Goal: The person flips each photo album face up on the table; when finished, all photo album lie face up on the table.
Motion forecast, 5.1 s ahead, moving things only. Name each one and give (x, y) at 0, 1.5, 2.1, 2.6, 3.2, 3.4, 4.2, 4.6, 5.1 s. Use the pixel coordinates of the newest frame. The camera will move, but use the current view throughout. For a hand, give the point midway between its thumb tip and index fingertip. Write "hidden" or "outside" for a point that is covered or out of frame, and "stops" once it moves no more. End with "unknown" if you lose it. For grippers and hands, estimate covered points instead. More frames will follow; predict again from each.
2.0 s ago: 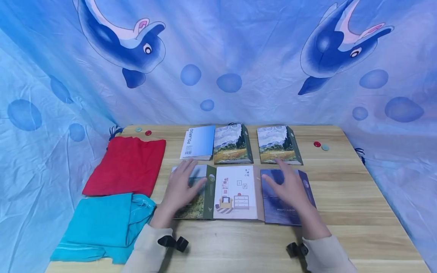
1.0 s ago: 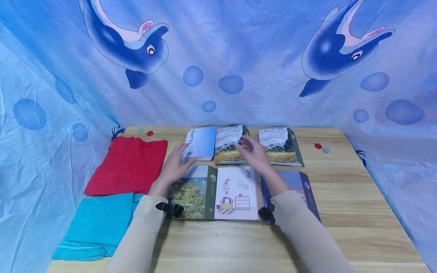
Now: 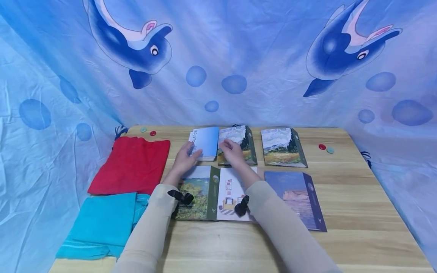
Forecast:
small blue Polaroid photo album: (203, 143) (205, 139) (195, 140) (194, 148) (199, 148) stops
left hand: (192, 145) (194, 138) (185, 137) (179, 147) (184, 145) (184, 144) (199, 142) (214, 145) (228, 149)
right hand: (218, 141) (209, 136) (202, 148) (201, 147) (203, 145) (205, 146) (231, 135) (247, 137) (252, 143)

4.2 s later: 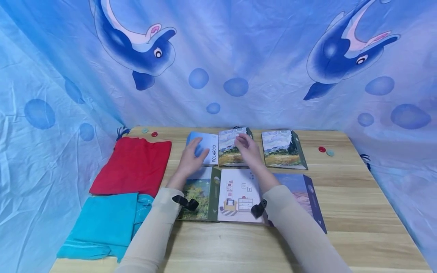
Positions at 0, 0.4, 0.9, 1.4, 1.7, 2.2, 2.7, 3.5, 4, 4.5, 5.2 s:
wheat field painting photo album: (237, 146) (237, 146) (237, 146) (239, 146) (242, 142) (252, 141) (240, 141) (242, 146) stops
left hand: (201, 143) (216, 146) (229, 150) (238, 153) (241, 152) (246, 144) (240, 142) (225, 145) (225, 147) (237, 142) (273, 151)
right hand: (233, 137) (248, 139) (253, 145) (251, 146) (255, 144) (255, 137) (250, 140) (251, 143) (251, 142) (270, 131) (299, 139)

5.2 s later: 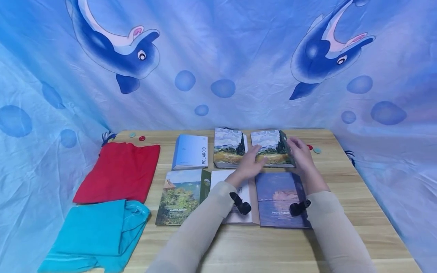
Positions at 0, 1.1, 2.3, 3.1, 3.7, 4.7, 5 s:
wheat field painting photo album: (272, 148) (276, 141) (262, 142) (273, 149) stops
left hand: (261, 151) (272, 153) (265, 141) (260, 148) (250, 146) (196, 162) (184, 172)
right hand: (286, 138) (291, 140) (274, 143) (282, 146) (280, 142) (243, 160) (228, 167)

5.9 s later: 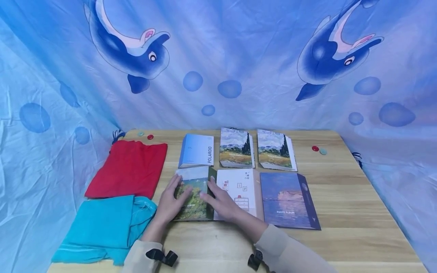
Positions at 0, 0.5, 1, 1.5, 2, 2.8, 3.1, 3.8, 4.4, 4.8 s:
green garden painting photo album: (193, 194) (197, 189) (200, 188) (197, 187) (187, 186) (186, 185) (190, 188) (189, 192) stops
left hand: (181, 182) (186, 178) (190, 177) (189, 173) (184, 177) (168, 175) (167, 177) (172, 174) (201, 174) (217, 179)
right hand: (200, 187) (205, 181) (210, 176) (204, 176) (195, 182) (196, 184) (198, 186) (205, 183) (230, 172) (249, 175)

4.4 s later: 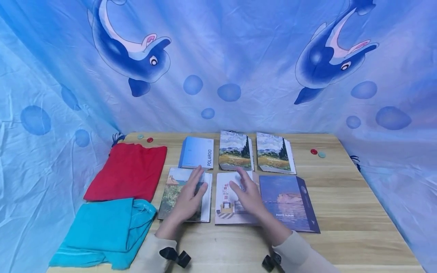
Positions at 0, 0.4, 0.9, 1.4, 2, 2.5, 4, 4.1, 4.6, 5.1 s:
pale pink illustrated photo album: (238, 198) (238, 198) (238, 197) (239, 197) (242, 198) (242, 196) (223, 186) (224, 187) (228, 190) (235, 194)
left hand: (201, 176) (217, 182) (227, 192) (227, 191) (228, 190) (231, 190) (219, 180) (219, 180) (212, 181) (215, 188)
right hand: (229, 175) (249, 177) (253, 191) (251, 192) (248, 188) (254, 187) (230, 189) (231, 190) (237, 188) (242, 190)

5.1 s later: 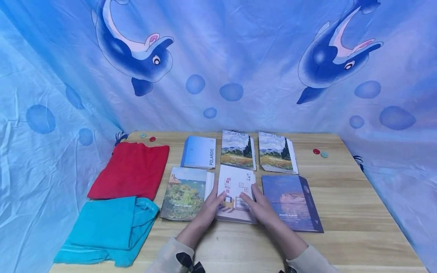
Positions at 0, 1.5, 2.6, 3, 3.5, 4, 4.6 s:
purple seascape photo album: (292, 202) (291, 202) (292, 199) (292, 197) (283, 194) (270, 193) (284, 198)
left hand: (217, 187) (265, 193) (281, 202) (285, 195) (275, 187) (266, 188) (265, 193)
right hand: (244, 190) (301, 183) (307, 186) (304, 182) (290, 181) (276, 189) (292, 189)

